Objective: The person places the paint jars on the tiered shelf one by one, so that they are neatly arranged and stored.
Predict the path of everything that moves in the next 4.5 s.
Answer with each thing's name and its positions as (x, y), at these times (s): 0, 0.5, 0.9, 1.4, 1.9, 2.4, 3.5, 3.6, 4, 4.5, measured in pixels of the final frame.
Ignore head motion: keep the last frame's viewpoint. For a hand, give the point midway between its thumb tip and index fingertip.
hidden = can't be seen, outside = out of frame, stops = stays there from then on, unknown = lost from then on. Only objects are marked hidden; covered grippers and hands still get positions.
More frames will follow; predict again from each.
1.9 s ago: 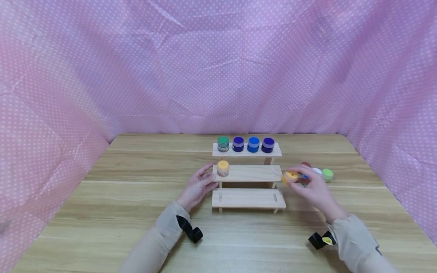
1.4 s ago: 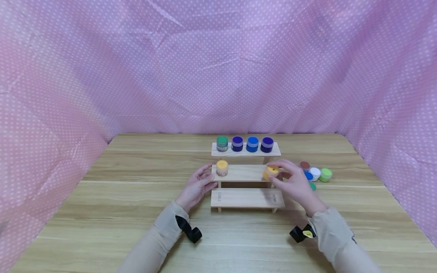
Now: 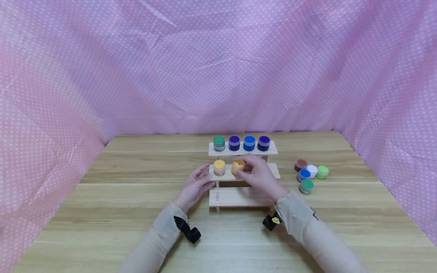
right hand: (232, 167) (230, 168) (229, 169) (230, 168) (237, 168) (250, 172) (286, 180) (290, 181) (302, 179) (305, 186)

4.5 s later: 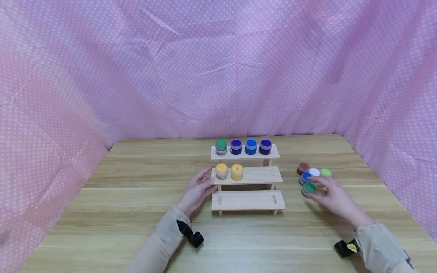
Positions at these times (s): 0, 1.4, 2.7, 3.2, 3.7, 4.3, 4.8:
dark green paint jar: (309, 190) (309, 192) (305, 197) (306, 187) (305, 186) (299, 182) (287, 175)
right hand: (307, 189) (306, 192) (301, 196) (303, 188) (301, 186) (296, 181) (284, 173)

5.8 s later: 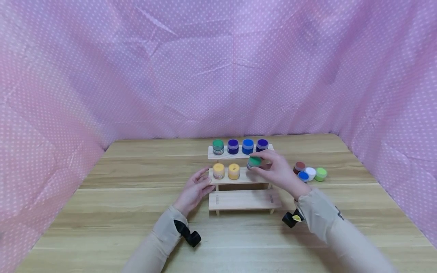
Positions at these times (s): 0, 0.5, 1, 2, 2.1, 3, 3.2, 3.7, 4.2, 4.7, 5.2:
dark green paint jar: (254, 163) (250, 168) stops
right hand: (250, 164) (245, 169) (245, 172) (245, 169) (245, 169) (263, 173) (267, 175) (276, 181) (280, 186) (283, 190) (294, 190)

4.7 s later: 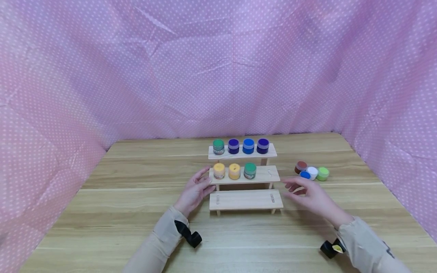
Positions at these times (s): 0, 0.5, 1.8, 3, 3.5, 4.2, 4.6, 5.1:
right hand: (284, 190) (295, 190) (329, 175) (318, 175) (318, 176) (319, 174) stops

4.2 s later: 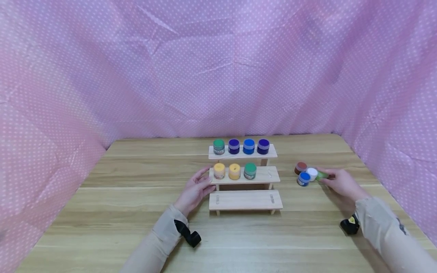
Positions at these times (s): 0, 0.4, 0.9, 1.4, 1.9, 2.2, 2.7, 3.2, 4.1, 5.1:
lime green paint jar: (321, 175) (320, 176) (322, 176) (325, 170) (315, 168) (304, 168) (288, 166) (272, 167) (266, 170) (265, 170)
right hand: (319, 176) (320, 175) (320, 174) (327, 168) (317, 166) (306, 166) (288, 164) (271, 167) (264, 170) (263, 171)

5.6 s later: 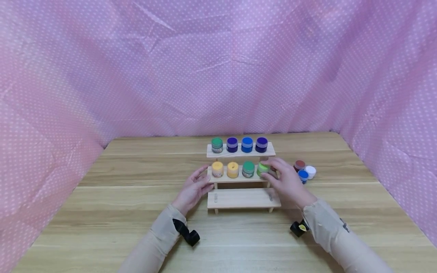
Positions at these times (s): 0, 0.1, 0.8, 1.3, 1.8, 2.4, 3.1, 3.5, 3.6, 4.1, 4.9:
right hand: (260, 170) (260, 170) (266, 166) (278, 171) (285, 176) (302, 173) (314, 169) (315, 170) (316, 170) (313, 170) (310, 173)

